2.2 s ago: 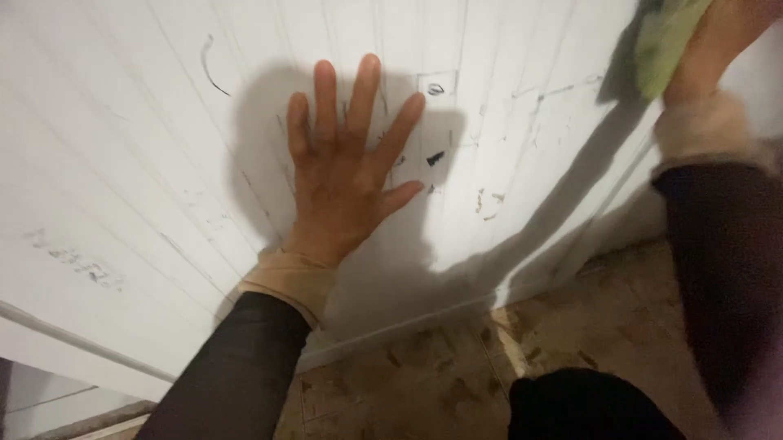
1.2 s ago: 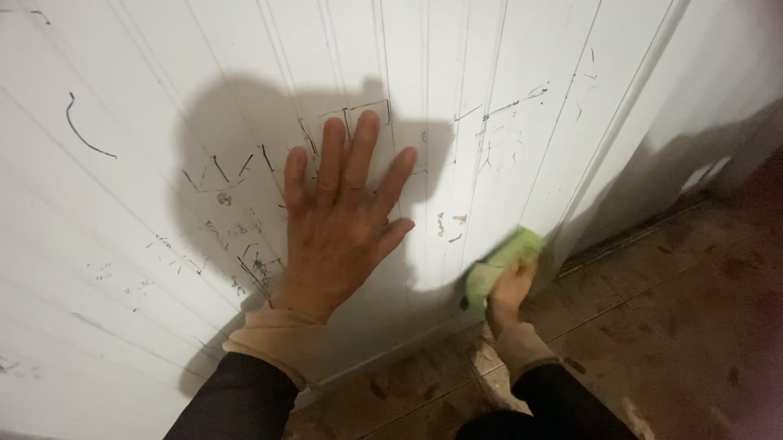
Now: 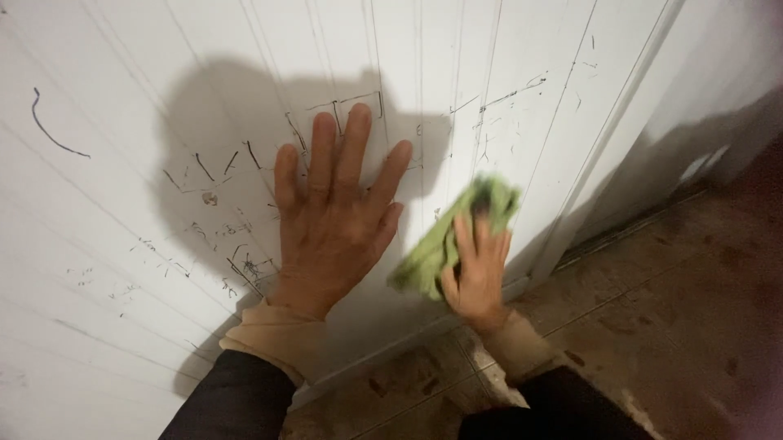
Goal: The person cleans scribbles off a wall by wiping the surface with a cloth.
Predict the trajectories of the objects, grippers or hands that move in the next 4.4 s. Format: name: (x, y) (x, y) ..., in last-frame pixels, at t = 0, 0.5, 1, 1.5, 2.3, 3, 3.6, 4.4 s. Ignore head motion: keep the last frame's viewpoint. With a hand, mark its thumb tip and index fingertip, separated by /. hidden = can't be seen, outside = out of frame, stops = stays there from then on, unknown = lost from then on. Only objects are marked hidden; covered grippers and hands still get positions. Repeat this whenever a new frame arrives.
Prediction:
green cleaning cloth: (459, 235) (467, 235) (471, 228) (499, 207) (304, 98) (106, 135) outside (173, 173)
left hand: (392, 205)/(400, 144) (397, 207)/(403, 147) (411, 228)/(443, 200) (445, 234)/(470, 206) (314, 141)/(280, 70) (81, 184)/(31, 100) outside (150, 196)/(88, 157)
right hand: (449, 258)/(460, 215) (455, 261)/(468, 218) (450, 249)/(469, 209) (459, 236)/(492, 199) (438, 227)/(446, 188) (272, 100)/(197, 66) (277, 176)/(241, 157) (292, 159)/(259, 154)

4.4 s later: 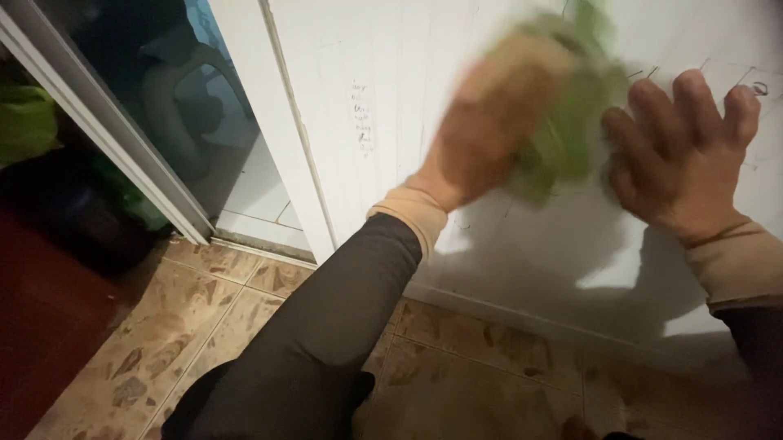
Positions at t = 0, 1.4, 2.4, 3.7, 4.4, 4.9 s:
green cleaning cloth: (557, 104) (371, 21) (557, 92) (414, 52) (464, 59) (403, 159)
left hand: (513, 112)/(527, 61) (355, 46)/outside (519, 143)/(532, 54) (397, 89)/(383, 10) (450, 90)/(442, 8) (426, 160)/(393, 120)
right hand: (637, 145)/(620, 125) (647, 159)/(636, 127) (688, 138)/(688, 87) (709, 125)/(690, 83) (703, 124)/(690, 84) (695, 124)/(691, 87)

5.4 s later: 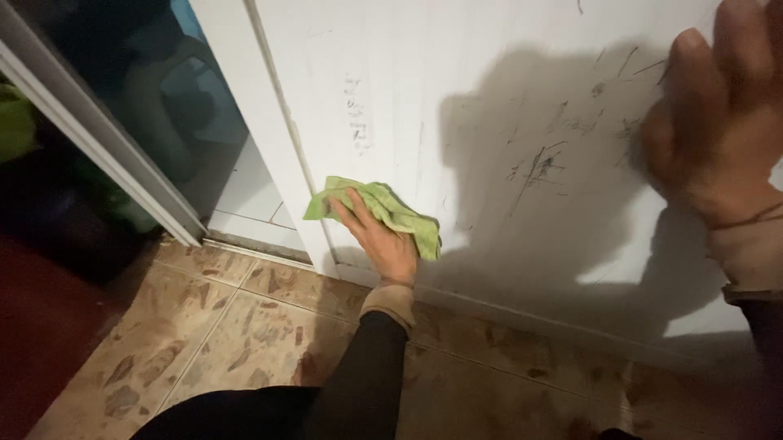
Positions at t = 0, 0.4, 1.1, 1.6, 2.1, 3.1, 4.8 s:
green cleaning cloth: (373, 213) (329, 118) (370, 264) (414, 102) (410, 275) (428, 250) hidden
left hand: (388, 201)/(344, 174) (350, 131)/(304, 93) (358, 252)/(344, 245) (441, 125)/(416, 66) (402, 265)/(377, 257) (442, 252)/(404, 242) unknown
right hand: (690, 101)/(689, 71) (677, 98)/(677, 84) (682, 102)/(670, 71) (694, 103)/(684, 46) (688, 114)/(684, 55) (693, 106)/(680, 50) (705, 112)/(695, 50)

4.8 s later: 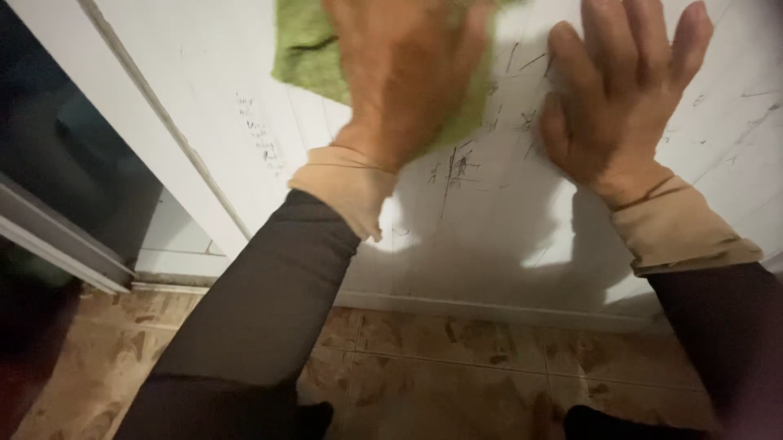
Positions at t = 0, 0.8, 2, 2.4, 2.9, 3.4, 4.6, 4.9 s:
green cleaning cloth: hidden (410, 60) (399, 86) (462, 259) (439, 96) (510, 73) (538, 171) (543, 188)
right hand: (584, 99)/(562, 43) (577, 105)/(569, 44) (651, 91)/(612, 35) (653, 100)/(617, 38) (629, 90)/(611, 24) (520, 129)/(528, 50) unknown

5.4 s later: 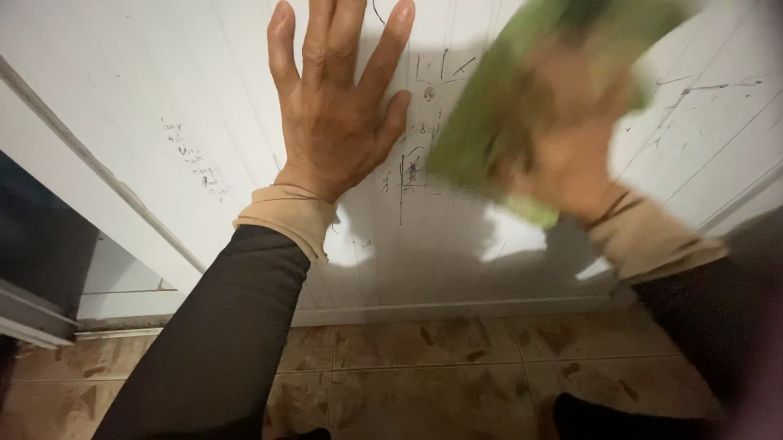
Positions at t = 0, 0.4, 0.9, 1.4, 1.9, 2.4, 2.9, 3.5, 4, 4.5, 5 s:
green cleaning cloth: (532, 104) (566, 88) (534, 128) (513, 173) (483, 121) (532, 100) (459, 212) (397, 287) (480, 149) (459, 262) (565, 72)
right hand: (513, 140)/(531, 88) (547, 113)/(561, 47) (522, 160)/(529, 128) (512, 186)/(518, 170) (454, 156)/(447, 130) (507, 124)/(519, 58) (467, 227)/(444, 209) (396, 285)/(376, 274) (462, 207)/(461, 167) (472, 259)/(447, 257) (573, 86)/(614, 13)

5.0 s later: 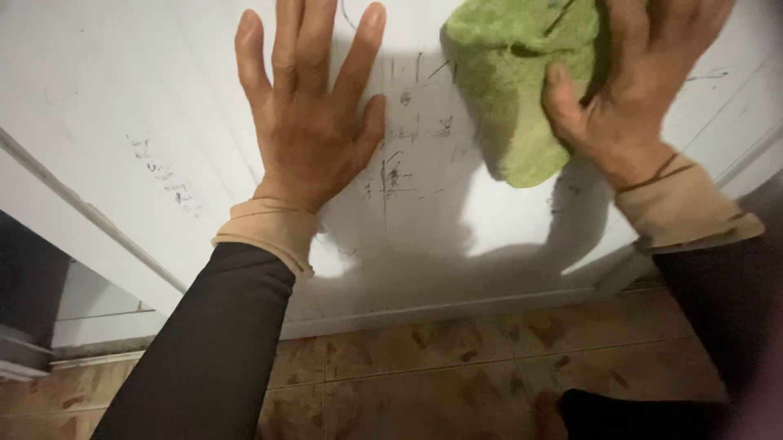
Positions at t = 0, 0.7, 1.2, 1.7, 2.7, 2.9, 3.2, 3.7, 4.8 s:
green cleaning cloth: (538, 73) (459, 76) (556, 40) (605, 51) (521, 66) (498, 109) (534, 97) (501, 196) (540, 97)
right hand: (548, 86)/(581, 14) (506, 63)/(519, 1) outside (657, 7)/outside (544, 74)/outside (485, 147)/(480, 92) (522, 137)/(529, 72) (504, 218)/(499, 199) (521, 130)/(535, 78)

